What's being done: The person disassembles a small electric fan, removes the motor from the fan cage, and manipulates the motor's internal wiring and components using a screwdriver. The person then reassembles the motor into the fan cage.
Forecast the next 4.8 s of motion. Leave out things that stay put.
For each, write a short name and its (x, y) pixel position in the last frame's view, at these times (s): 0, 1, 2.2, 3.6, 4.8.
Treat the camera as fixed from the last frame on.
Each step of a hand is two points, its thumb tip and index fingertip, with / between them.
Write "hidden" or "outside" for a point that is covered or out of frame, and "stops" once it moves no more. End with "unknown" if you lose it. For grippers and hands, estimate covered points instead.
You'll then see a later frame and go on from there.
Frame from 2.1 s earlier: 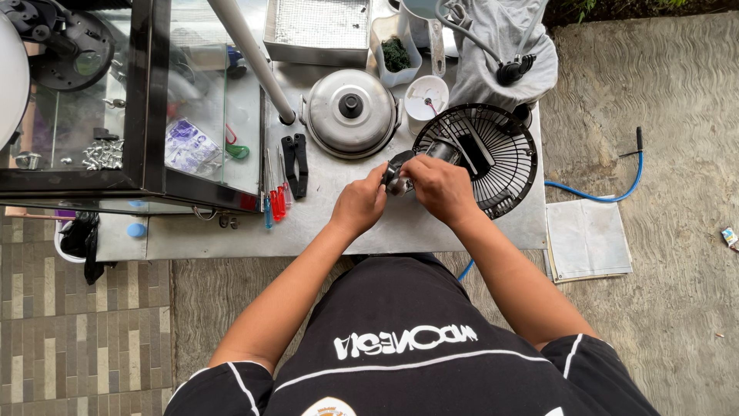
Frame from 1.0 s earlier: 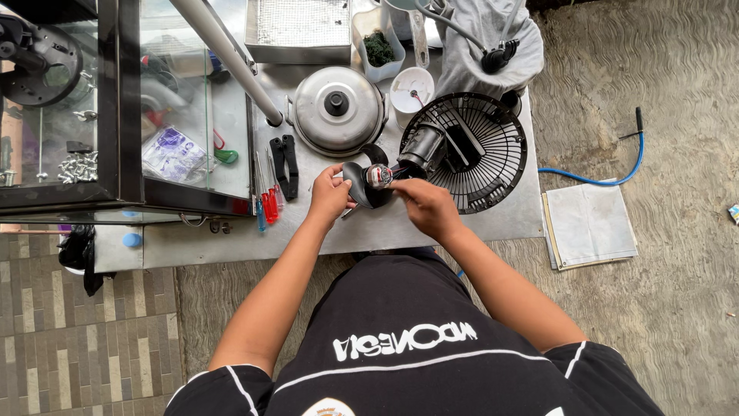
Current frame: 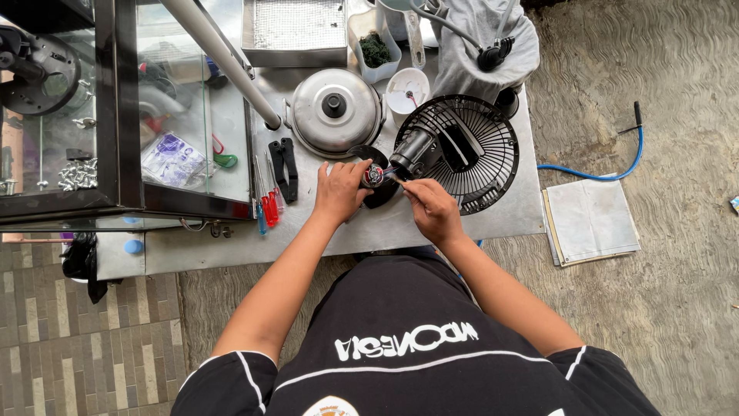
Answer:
small wooden-handled brush: (402, 183) (390, 185) (384, 203) (395, 179) (417, 180)
left hand: (370, 194)/(369, 159) (366, 190)/(369, 156) (369, 186)/(367, 158) (379, 194)/(366, 155) (384, 187)/(382, 160)
right hand: (406, 192)/(404, 186) (400, 192)/(396, 185) (398, 206)/(391, 203) (403, 186)/(402, 179) (421, 181)/(419, 178)

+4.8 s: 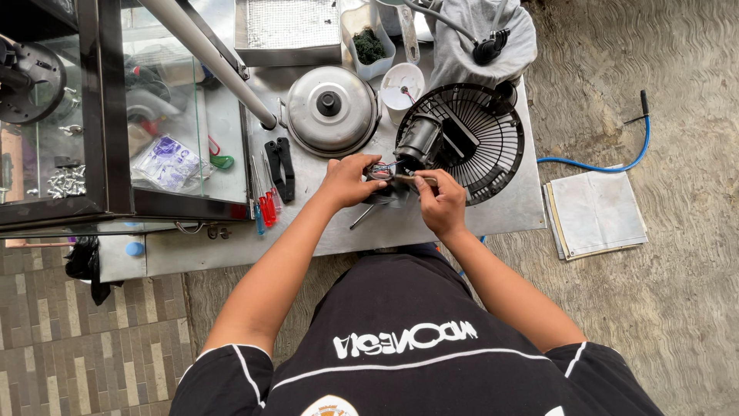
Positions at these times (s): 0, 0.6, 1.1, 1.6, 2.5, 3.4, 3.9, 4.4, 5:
black fan blade with small motor: (380, 180) (382, 185) (384, 187) (385, 190) (389, 194) (388, 193) stops
small wooden-handled brush: (413, 178) (412, 187) (416, 182) (409, 192) (421, 184) (424, 207) (414, 215) (417, 195) (411, 193)
left hand: (382, 186)/(379, 159) (379, 178)/(382, 165) (381, 182)/(385, 170) stops
right hand: (417, 179)/(416, 176) (415, 185)/(412, 183) (426, 177)/(425, 177) (419, 187)/(418, 189) (428, 183)/(428, 182) (420, 193)/(418, 192) (408, 201)/(408, 206) (419, 186)/(412, 186) (412, 186)/(410, 187)

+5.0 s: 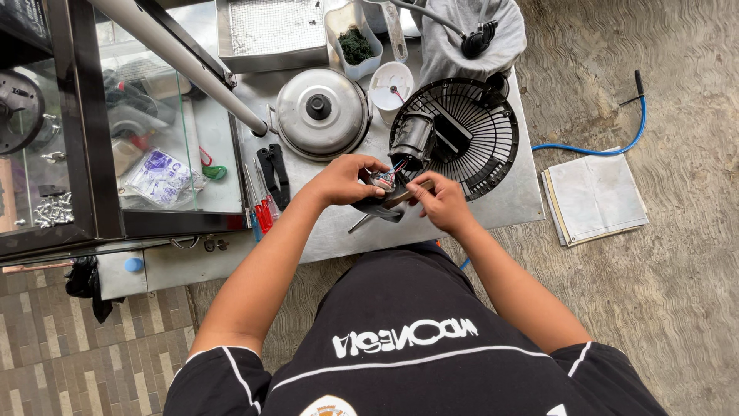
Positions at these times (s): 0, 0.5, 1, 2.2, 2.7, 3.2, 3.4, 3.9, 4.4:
black fan blade with small motor: (382, 193) (380, 193) (381, 193) (381, 189) (379, 187) (373, 185) (380, 181) (390, 180) (384, 176)
small wooden-handled brush: (411, 193) (413, 198) (419, 201) (410, 192) (409, 186) (423, 184) (431, 176) (454, 172) (450, 175)
left hand: (380, 196)/(387, 169) (379, 198)/(387, 170) (379, 198)/(388, 173) (378, 191)/(386, 168) (372, 181)/(382, 164) (372, 167)/(387, 163) (366, 163)/(388, 161) (371, 173)/(385, 159) (367, 171)/(381, 159)
right hand: (411, 186)/(410, 187) (413, 188)/(413, 191) (424, 185)/(425, 191) (419, 187)/(419, 190) (422, 187)/(419, 188) (430, 181)/(426, 182) (450, 172)/(441, 171) (470, 169)/(463, 169) (462, 161)/(459, 167)

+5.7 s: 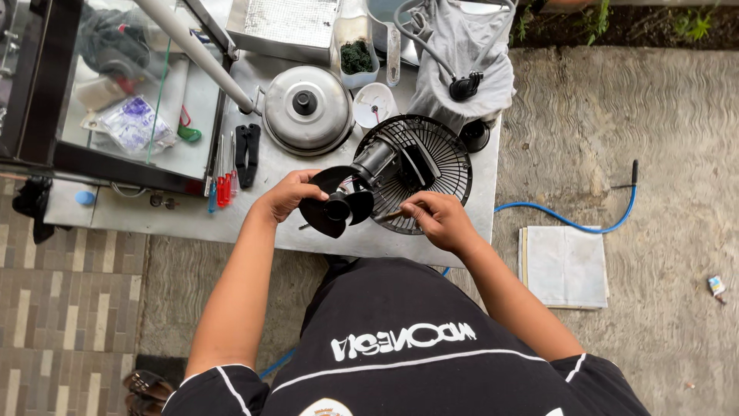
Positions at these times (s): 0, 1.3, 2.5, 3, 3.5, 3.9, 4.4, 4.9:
black fan blade with small motor: (336, 202) (328, 219) stops
black fan cage with motor housing: (413, 173) (424, 178) (421, 178) (420, 179) (421, 180) (422, 181) (427, 182) (429, 184)
small wooden-handled brush: (398, 214) (443, 168) (423, 174) (409, 174) (408, 183) (413, 162) (395, 184) (388, 183)
left hand: (322, 194)/(335, 182) (399, 201)/(370, 167) (398, 204)/(369, 168) (398, 205)/(369, 168) (398, 207)/(370, 170) (398, 207)/(372, 170) (399, 210)/(368, 158) (396, 212)/(369, 158)
right hand: (407, 207)/(406, 206) (450, 173)/(448, 166) (430, 177)/(427, 173) (417, 187)/(412, 180) (417, 179)/(416, 177) (416, 166)/(417, 162) (399, 177)/(400, 172) (389, 178)/(393, 173)

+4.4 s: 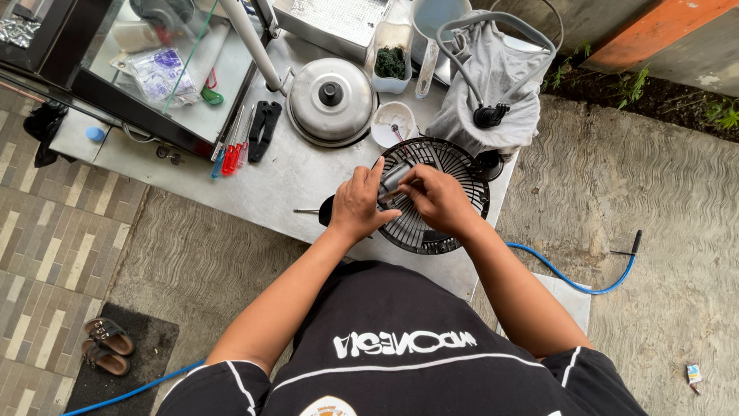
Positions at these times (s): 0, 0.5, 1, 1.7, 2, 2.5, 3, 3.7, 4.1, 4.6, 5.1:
small wooden-handled brush: (401, 188) (394, 186) (387, 179) (388, 186) (392, 181) (394, 176) (393, 178) (393, 182) (390, 188) (387, 207) (389, 205)
screwdriver with dark blue handle: (314, 211) (314, 211) (314, 211) (327, 187) (326, 176) stops
left hand: (398, 216)/(380, 158) (395, 217)/(382, 158) (396, 216)/(380, 155) (398, 217)/(382, 155) (398, 218)/(382, 155) (397, 217)/(382, 155) (398, 216)/(384, 156) (397, 213)/(384, 154) (390, 216)/(388, 155) (380, 211)/(385, 169) (370, 206)/(384, 171)
right hand: (406, 183)/(408, 178) (396, 181)/(401, 177) (390, 183)/(391, 178) (393, 184)/(395, 181) (397, 180)/(399, 176) (396, 180)/(400, 177) (396, 177)/(401, 176) (397, 192)/(402, 189) (393, 198)/(397, 196) (390, 214)/(393, 213) (389, 220)/(390, 217)

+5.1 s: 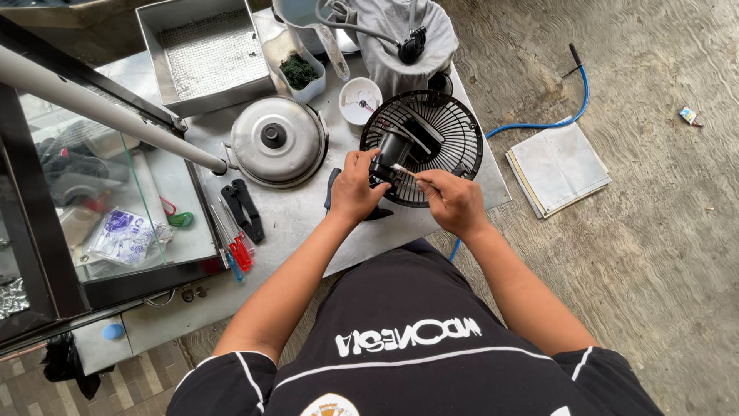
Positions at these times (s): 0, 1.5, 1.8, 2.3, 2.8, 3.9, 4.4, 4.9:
small wooden-handled brush: (409, 172) (399, 193) (398, 182) (411, 168) (414, 176) (391, 163) (380, 164) (384, 169)
left hand: (387, 187)/(376, 151) (379, 190)/(373, 151) (379, 191)/(374, 152) (378, 194)/(373, 154) (377, 194)/(373, 155) (378, 198)/(372, 178) (378, 200)/(366, 163) (379, 191)/(377, 169)
right hand: (418, 183)/(417, 180) (412, 188)/(408, 188) (409, 182)/(406, 179) (420, 168)/(418, 169) (422, 178)/(422, 181) (395, 158)/(399, 157) (386, 155)/(390, 155) (382, 173)/(380, 169)

